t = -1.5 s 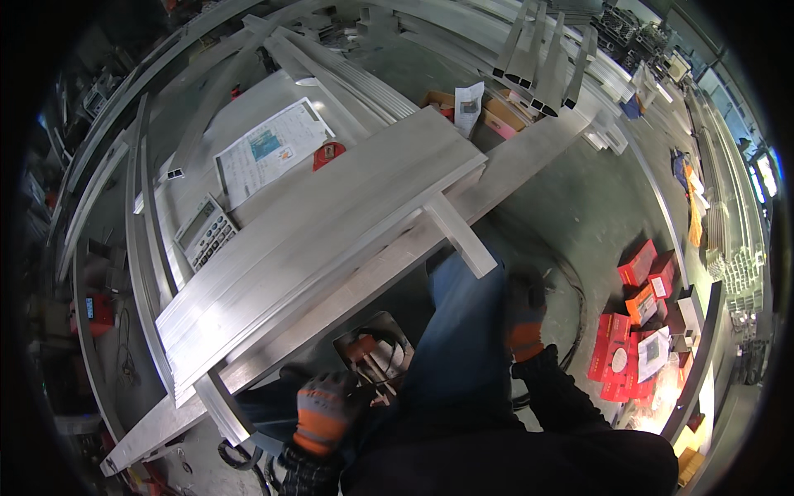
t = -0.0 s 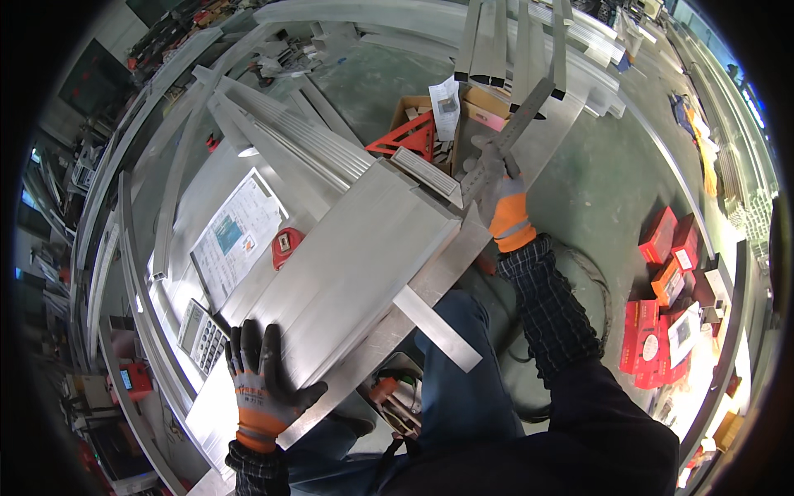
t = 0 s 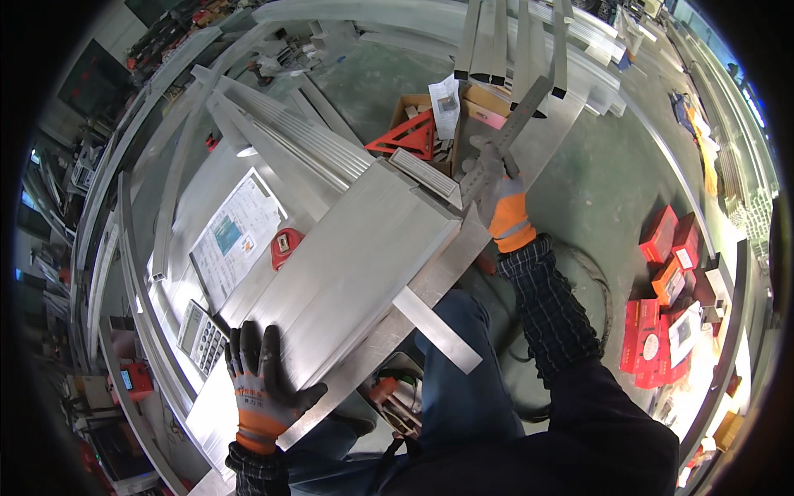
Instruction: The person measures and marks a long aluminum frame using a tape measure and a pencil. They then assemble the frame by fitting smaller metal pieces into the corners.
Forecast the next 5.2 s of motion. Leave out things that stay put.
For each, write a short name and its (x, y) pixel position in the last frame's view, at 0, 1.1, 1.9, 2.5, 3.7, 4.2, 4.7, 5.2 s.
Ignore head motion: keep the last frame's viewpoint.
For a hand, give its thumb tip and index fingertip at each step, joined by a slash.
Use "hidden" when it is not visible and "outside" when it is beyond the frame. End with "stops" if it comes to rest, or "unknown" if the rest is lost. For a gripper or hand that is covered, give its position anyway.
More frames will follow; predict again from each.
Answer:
steel try square: (507, 133) (497, 144) (505, 143) (467, 162) (421, 174) (424, 193) stops
right hand: (490, 145)/(476, 139) (476, 150)/(467, 145) (487, 156)/(475, 147) (480, 180)/(470, 162) (451, 202)/(443, 192) (450, 205)/(439, 209) (450, 206)/(441, 215) (454, 222)/(443, 216)

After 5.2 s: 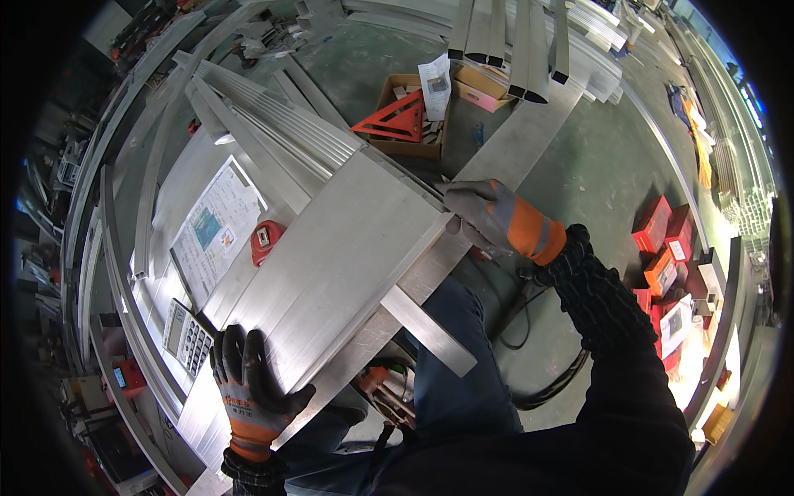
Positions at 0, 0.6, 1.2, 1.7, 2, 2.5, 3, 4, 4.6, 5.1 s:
steel try square: (417, 181) (416, 181) (413, 182) (546, 225) (568, 343) (373, 321) (374, 274) (378, 248) stops
wooden pencil: hidden hidden hidden hidden (545, 318) (524, 330) (499, 290) (481, 268) (479, 274) (504, 280)
left hand: (306, 387)/(255, 333) (301, 388)/(255, 334) (299, 388)/(254, 335) (399, 425)/(309, 357) (450, 428)/(412, 391) (245, 323)/(244, 301) (281, 241)/(274, 221) (289, 217)/(278, 202) stops
right hand: (448, 214)/(436, 206) (448, 205)/(436, 206) (445, 208)/(432, 201) (533, 264)/(530, 178) (524, 380)/(524, 329) (517, 337)/(499, 314) (489, 326)/(472, 303) (468, 311)/(459, 289) (464, 311)/(455, 290) (470, 298)/(481, 242)

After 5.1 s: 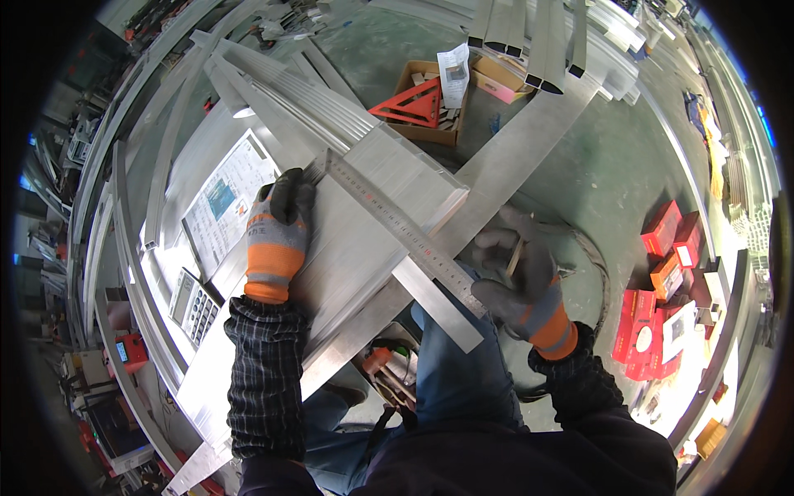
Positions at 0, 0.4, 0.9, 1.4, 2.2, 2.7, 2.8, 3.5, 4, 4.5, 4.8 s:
steel try square: (397, 223) (403, 224) (408, 224) (408, 223) (407, 222) (336, 271) (333, 277) stops
wooden pencil: (515, 258) (491, 182) (385, 149) (394, 156) (486, 251) (403, 304) (395, 312) (393, 322) (398, 319) stops
left hand: (307, 188)/(299, 174) (306, 188)/(300, 174) (310, 188)/(304, 174) (310, 187)/(303, 173) (309, 185)/(302, 172) (254, 231)/(249, 218) (254, 240)/(249, 228) (261, 249)/(255, 233) stops
right hand: (481, 274)/(495, 219) (480, 182)/(466, 150) (381, 170)/(363, 148) (390, 177)/(394, 153) (478, 274)/(460, 245) (415, 367)/(386, 329) (407, 371)/(379, 337) (403, 377)/(374, 342) stops

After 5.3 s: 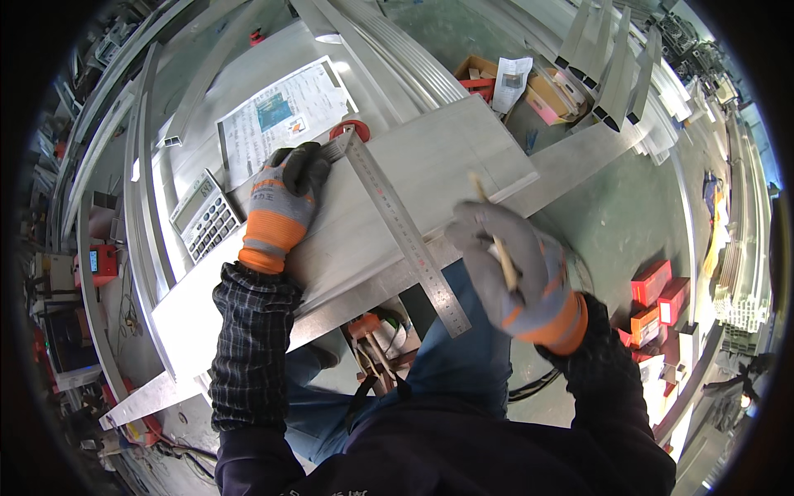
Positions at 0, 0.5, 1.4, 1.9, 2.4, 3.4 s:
steel try square: (402, 226) (405, 226) (409, 226) (408, 226) (403, 227) (327, 260)
wooden pencil: (495, 236) (403, 156) (483, 256) (455, 224) (514, 188) (385, 320)
left hand: (320, 164)/(317, 150) (321, 166)/(319, 151) (321, 161)/(318, 149) (322, 164)/(319, 149) (320, 162)/(318, 150) (249, 184)/(243, 165)
right hand: (461, 260)/(463, 208) (402, 175)/(391, 146) (470, 269)/(460, 249) (452, 232)/(442, 214) (507, 193)/(505, 179) (378, 376)/(361, 345)

